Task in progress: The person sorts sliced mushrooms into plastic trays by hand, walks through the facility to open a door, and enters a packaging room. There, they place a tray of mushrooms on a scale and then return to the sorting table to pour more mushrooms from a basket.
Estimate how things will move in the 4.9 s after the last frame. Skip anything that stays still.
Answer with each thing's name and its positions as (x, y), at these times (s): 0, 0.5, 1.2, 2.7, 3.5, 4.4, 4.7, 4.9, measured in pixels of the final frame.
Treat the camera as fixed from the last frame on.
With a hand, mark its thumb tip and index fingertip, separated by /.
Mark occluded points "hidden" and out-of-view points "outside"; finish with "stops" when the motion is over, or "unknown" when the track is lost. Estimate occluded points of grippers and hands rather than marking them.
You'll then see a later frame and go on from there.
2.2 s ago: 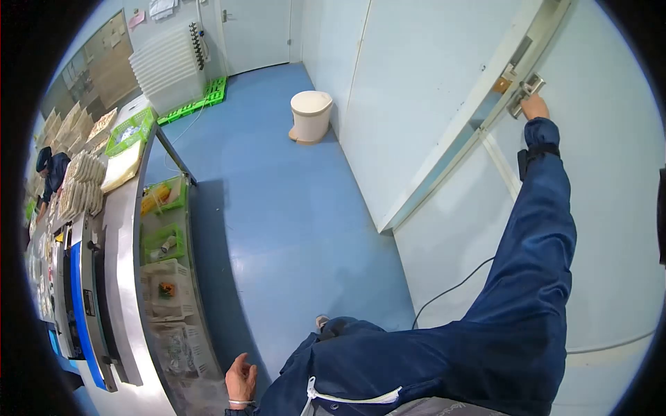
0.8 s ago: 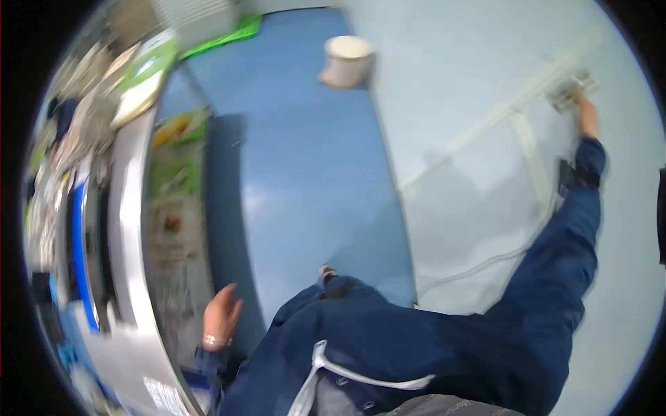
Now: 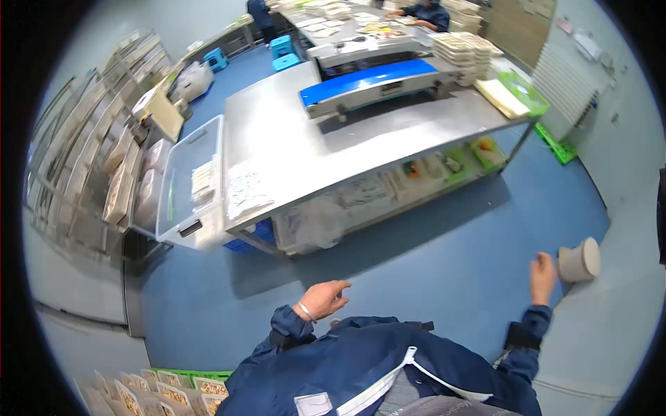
left hand: (347, 300)/(348, 284) (233, 306)/(232, 295) (163, 311)/(160, 307) (125, 199)/(127, 195) (146, 147)/(149, 145) (178, 128)/(178, 130) (186, 115)/(185, 117) (195, 99)/(195, 101)
right hand: (536, 263)/(539, 254) (283, 229)/(282, 225) (166, 238)/(161, 231) (151, 175)/(155, 173) (176, 130)/(180, 130) (221, 99)/(222, 102) (232, 91)/(233, 94) (234, 84)/(234, 87)

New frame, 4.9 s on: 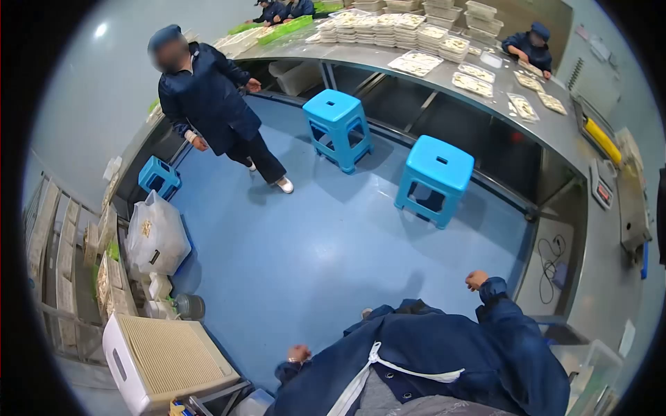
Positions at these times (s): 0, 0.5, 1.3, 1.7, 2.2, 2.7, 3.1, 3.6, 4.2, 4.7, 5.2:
partly filled clear tray of mushroom slices: hidden hidden hidden hidden (202, 71) (202, 71) (202, 71) (202, 71) (202, 73) (199, 72) (222, 50)
left hand: (307, 348)/(307, 349) (310, 252)/(310, 255) (297, 211)/(299, 214) (281, 199)/(283, 202) (237, 156)/(239, 157) (207, 116)/(209, 119) (219, 85)/(220, 86) (202, 77)/(202, 78) (200, 78)/(199, 81) (197, 79)/(197, 80) (213, 56)/(214, 56)
right hand: (465, 281)/(465, 283) (461, 228)/(462, 233) (343, 114)/(345, 115) (306, 100)/(308, 102) (285, 75)/(286, 76) (272, 62)/(273, 63) (269, 53)/(270, 54) (265, 50)/(267, 51) (247, 51)/(249, 51) (244, 52)/(246, 53) (238, 51)/(240, 50)

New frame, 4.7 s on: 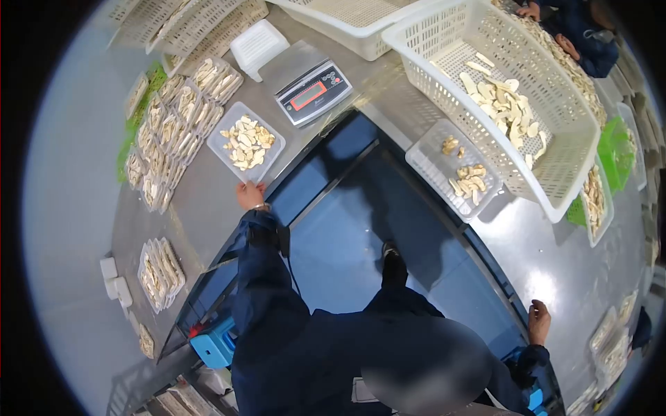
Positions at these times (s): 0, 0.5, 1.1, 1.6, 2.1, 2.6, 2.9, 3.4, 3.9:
partly filled clear tray of mushroom slices: (247, 142) (475, 252) (489, 335) (494, 345) (460, 354) (471, 358) (471, 358) (478, 364) (484, 362)
full clear tray of mushroom slices: (604, 331) (604, 331) (604, 331) (604, 331) (604, 331) (604, 331) (604, 331) (508, 110) (501, 106)
single mushroom slice: (572, 370) (572, 370) (572, 370) (572, 370) (572, 370) (472, 194) (450, 208) (429, 218) (429, 218)
left hand: (249, 180)/(247, 178) (415, 284)/(419, 275) (498, 293)/(497, 291) (520, 287)/(517, 287) (484, 168)/(485, 165) (475, 192)/(480, 194) (454, 213)/(453, 208) (456, 113)/(452, 106) (460, 93)/(457, 92)
right hand: (533, 308)/(534, 302) (532, 342)/(537, 334) (493, 373)/(496, 362) (467, 391)/(472, 384) (440, 400)/(442, 390) (453, 412)/(458, 401) (458, 410)/(463, 400) outside/(476, 407) outside/(479, 408)

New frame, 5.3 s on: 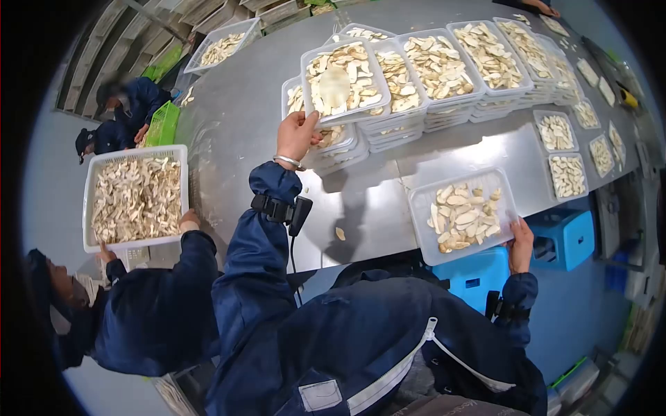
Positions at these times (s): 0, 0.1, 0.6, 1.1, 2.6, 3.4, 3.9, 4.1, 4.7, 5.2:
partly filled clear tray of mushroom slices: (463, 215) (455, 209) (399, 203) (386, 206) stops
small handful of mushroom slices: hidden hidden hidden hidden hidden (238, 221) (250, 216) (254, 215) (353, 207) hidden
left hand: (316, 112)/(314, 119) (308, 114)/(307, 119) (315, 253)/(316, 255) (289, 263)/(289, 264) (268, 206)/(266, 202) (238, 221)/(239, 221) (252, 212)/(250, 213) (261, 213)/(257, 216) (355, 207)/(356, 201) (348, 240)/(348, 246)
right hand: (514, 222)/(507, 212) (505, 212)/(498, 203) (447, 202)/(441, 193) (435, 207)/(436, 199) (442, 218)/(444, 213) (452, 225)/(454, 221) (455, 230)/(456, 226) (454, 230)/(455, 226) (476, 240)/(476, 236) (494, 273)/(493, 271)

